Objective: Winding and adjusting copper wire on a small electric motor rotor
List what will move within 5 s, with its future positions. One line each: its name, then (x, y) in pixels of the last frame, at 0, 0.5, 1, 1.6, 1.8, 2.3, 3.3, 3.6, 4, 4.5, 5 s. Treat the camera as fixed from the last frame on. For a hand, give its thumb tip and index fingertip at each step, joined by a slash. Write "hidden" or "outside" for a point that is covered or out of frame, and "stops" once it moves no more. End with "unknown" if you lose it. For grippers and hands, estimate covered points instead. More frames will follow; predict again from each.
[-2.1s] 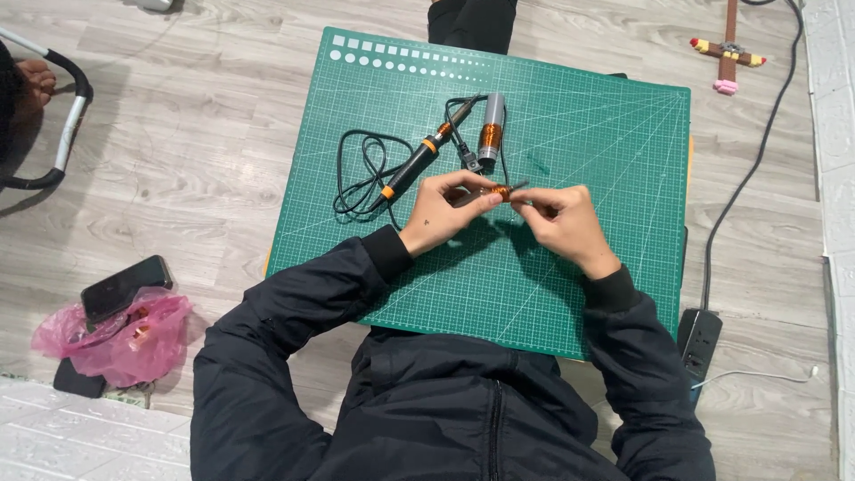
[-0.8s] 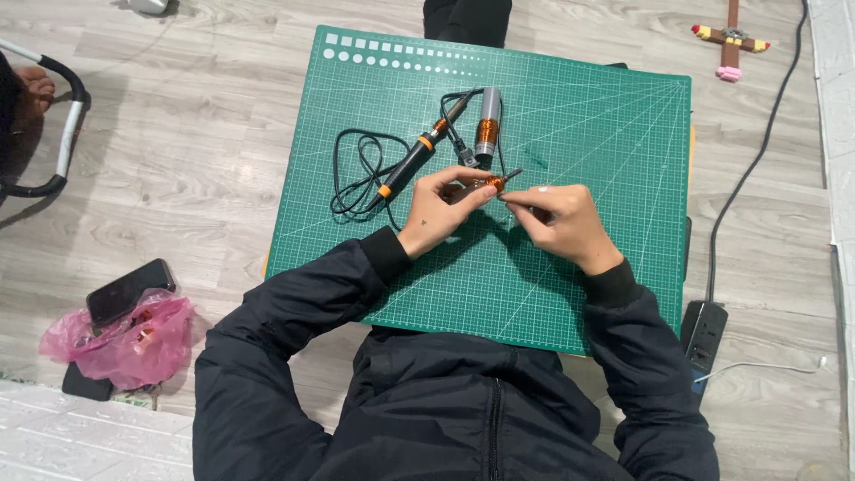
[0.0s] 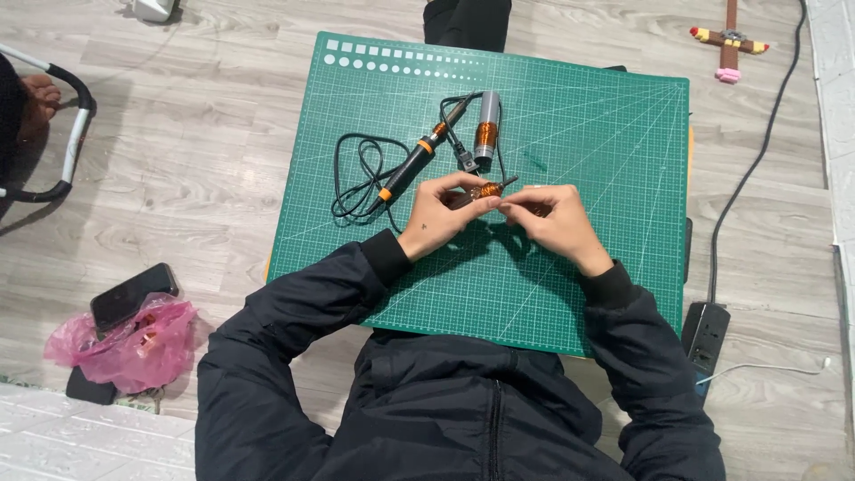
small copper-wound motor rotor: (486, 191) (487, 197) (482, 198) (469, 195) (466, 193) (476, 200) (469, 196) (471, 200) (468, 201) (451, 187) (414, 149)
left hand: (494, 202)/(490, 184) (487, 194)/(497, 194) (496, 201)/(500, 200) (489, 195)/(489, 196) (486, 193)/(487, 196) (493, 201)/(492, 199) (488, 195)/(486, 200) (492, 202)/(487, 203) (488, 198)/(486, 197) (471, 181)/(472, 185) (429, 143)/(435, 148)
right hand: (508, 209)/(500, 205) (509, 206)/(507, 198) (503, 210)/(504, 201) (505, 194)/(503, 189) (501, 196)/(500, 198) (496, 207)/(488, 194) (503, 206)/(499, 202) (496, 225)/(491, 227) (498, 220)/(495, 199) (518, 193)/(504, 189) (547, 178)/(522, 190)

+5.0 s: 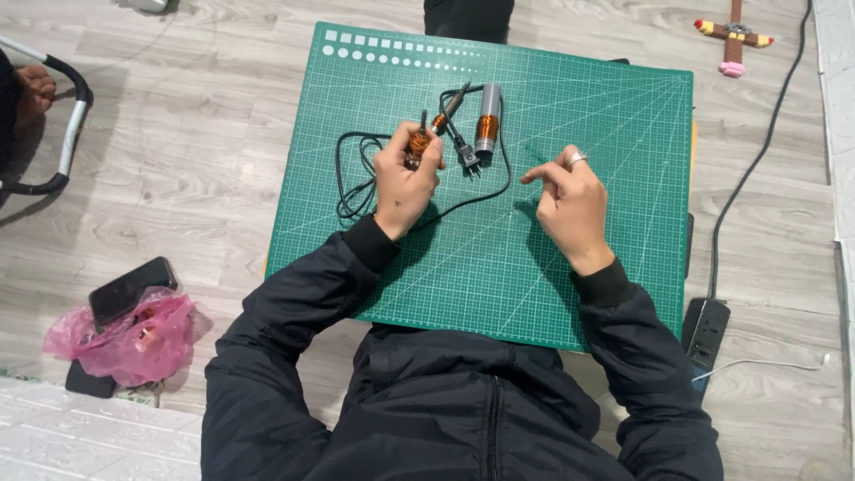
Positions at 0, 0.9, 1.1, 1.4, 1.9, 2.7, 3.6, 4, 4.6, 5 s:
small copper-wound motor rotor: (418, 143) (467, 176) (463, 162) (469, 162) (477, 177) (496, 198) (498, 205) (478, 188) (485, 166) (481, 161)
left hand: (434, 137)/(439, 142) (492, 171)/(487, 173) (478, 156)/(478, 164) (472, 158)/(482, 161) (481, 175)/(491, 173) (504, 202)/(504, 167) (509, 210)/(511, 187) (500, 181)/(498, 175) (485, 169)/(487, 157) (487, 169)/(480, 158)
right hand: (554, 174)/(528, 185) (494, 184)/(491, 177) (504, 184)/(488, 171) (499, 195)/(472, 184) (506, 184)/(495, 170) (508, 172)/(513, 165) (508, 177)/(513, 171) (502, 177)/(507, 173) (511, 174)/(502, 174) (506, 180)/(496, 180)

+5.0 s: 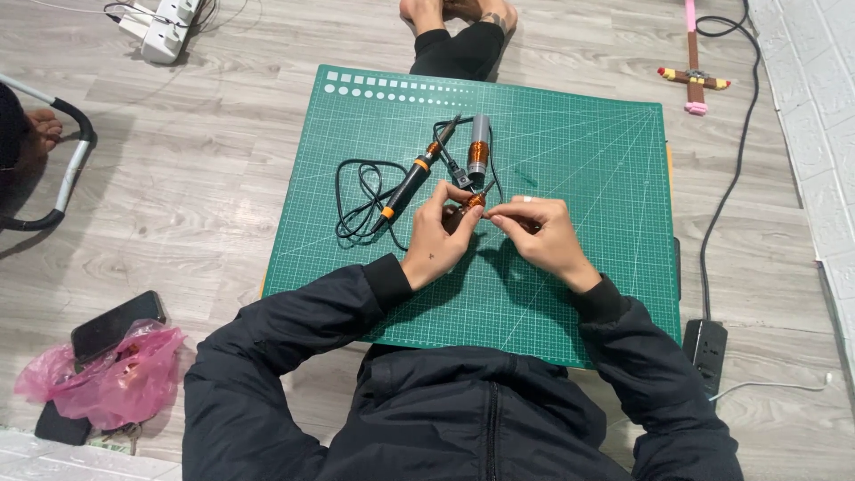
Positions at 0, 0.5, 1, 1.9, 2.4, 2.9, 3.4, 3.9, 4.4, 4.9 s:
small copper-wound motor rotor: (472, 202) (476, 205) (496, 240) (485, 215) (481, 215) (491, 234) (475, 206) (452, 205) stops
left hand: (478, 209)/(470, 199) (477, 210)/(476, 200) (497, 253)/(495, 232) (488, 225)/(483, 209) (484, 225)/(476, 208) (501, 242)/(497, 215) (478, 201)/(491, 193) (477, 204)/(472, 201) stops
right hand: (495, 217)/(486, 217) (502, 219)/(487, 221) (506, 209)/(509, 211) (504, 214)/(517, 223) (512, 224)/(510, 232) (506, 210)/(509, 210) (506, 212)/(502, 215) (502, 210)/(505, 187) stops

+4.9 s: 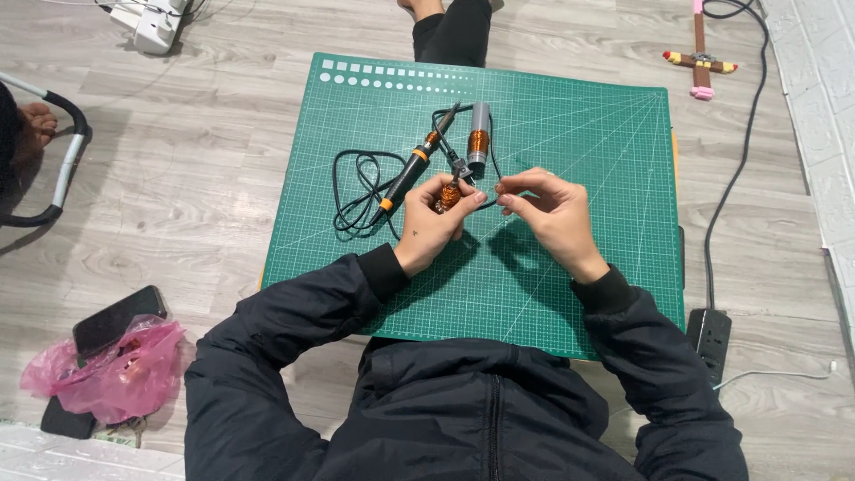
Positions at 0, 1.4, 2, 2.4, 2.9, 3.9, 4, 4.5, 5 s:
left hand: (478, 197)/(470, 195) (484, 201)/(469, 196) (482, 198)/(467, 192) (475, 203)/(467, 195) (469, 188)/(462, 196) (484, 201)/(461, 204) (483, 198)/(460, 201) (478, 190)/(452, 195) (479, 191)/(456, 193)
right hand: (501, 196)/(503, 178) (497, 199)/(493, 203) (498, 195)/(503, 180) (528, 175)/(534, 163) (546, 167)/(557, 156) (515, 183)/(534, 182) (517, 182)/(534, 181) (509, 190)/(510, 179) (503, 192)/(495, 187)

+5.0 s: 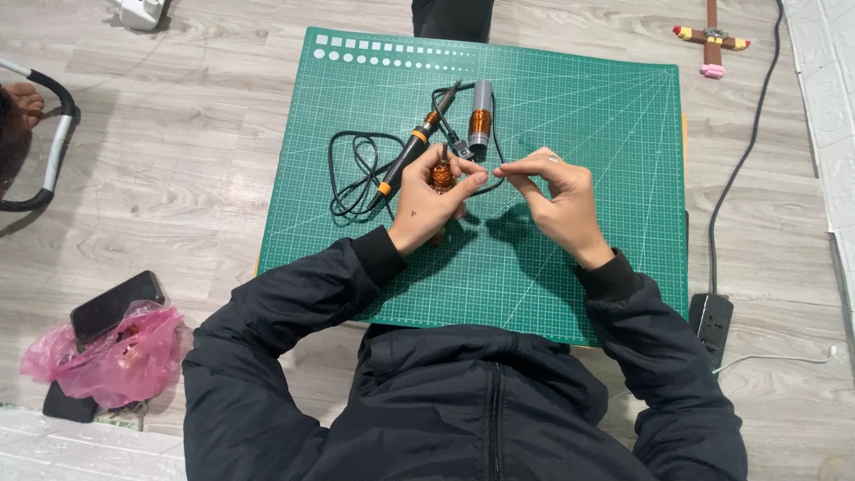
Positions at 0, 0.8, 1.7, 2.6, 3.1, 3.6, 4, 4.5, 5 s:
small copper-wound motor rotor: (441, 175) (432, 171) (432, 170) (414, 170) (413, 166) (423, 180) (446, 199) (473, 198) (463, 204)
left hand: (481, 173)/(458, 175) (473, 163)/(448, 169) (476, 168)/(451, 170) (450, 146)/(428, 162) (450, 152)/(421, 160) (463, 168)/(431, 179) (487, 190)/(460, 195) (486, 193)/(497, 184) (484, 199)/(483, 186)
right hand: (507, 175)/(498, 169) (500, 180)/(500, 184) (502, 209)/(489, 215) (606, 144)/(619, 138) (675, 123)/(666, 108) (635, 130)/(654, 97) (486, 200)/(481, 178) (533, 176)/(523, 173) (543, 175)/(520, 175)

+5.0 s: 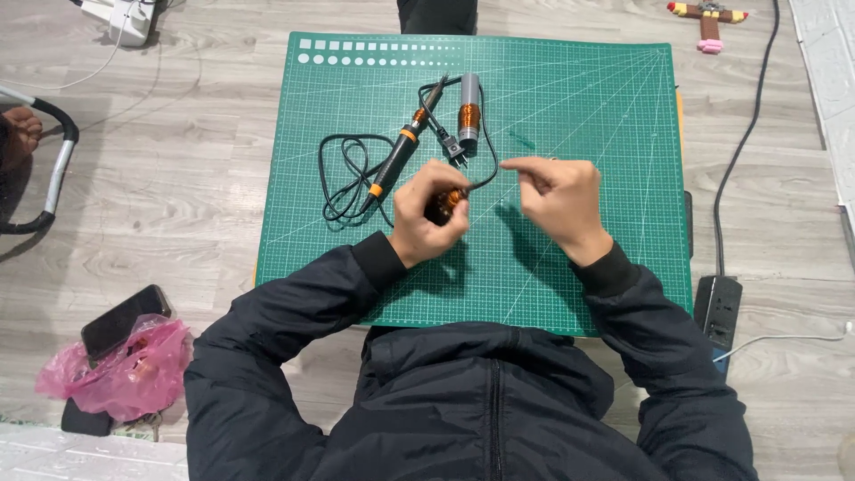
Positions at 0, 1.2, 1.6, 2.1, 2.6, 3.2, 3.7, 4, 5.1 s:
small copper-wound motor rotor: (448, 202) (489, 224) (483, 220) (481, 223) (473, 209) (456, 171) (452, 165) (461, 172) (482, 209)
left hand: (468, 195)/(466, 182) (496, 231)/(498, 190) (495, 229)/(493, 191) (493, 229)/(487, 207) (482, 212)/(462, 202) (461, 170)/(462, 168) (457, 171)/(462, 165) (469, 175)/(466, 167) (487, 216)/(490, 206)
right hand: (528, 167)/(505, 168) (507, 163)/(503, 165) (518, 176)/(497, 174) (518, 151)/(512, 157) (527, 169)/(530, 153) (486, 182)/(480, 165) (490, 182)/(470, 180) (492, 176)/(483, 175) (499, 197)/(485, 190)

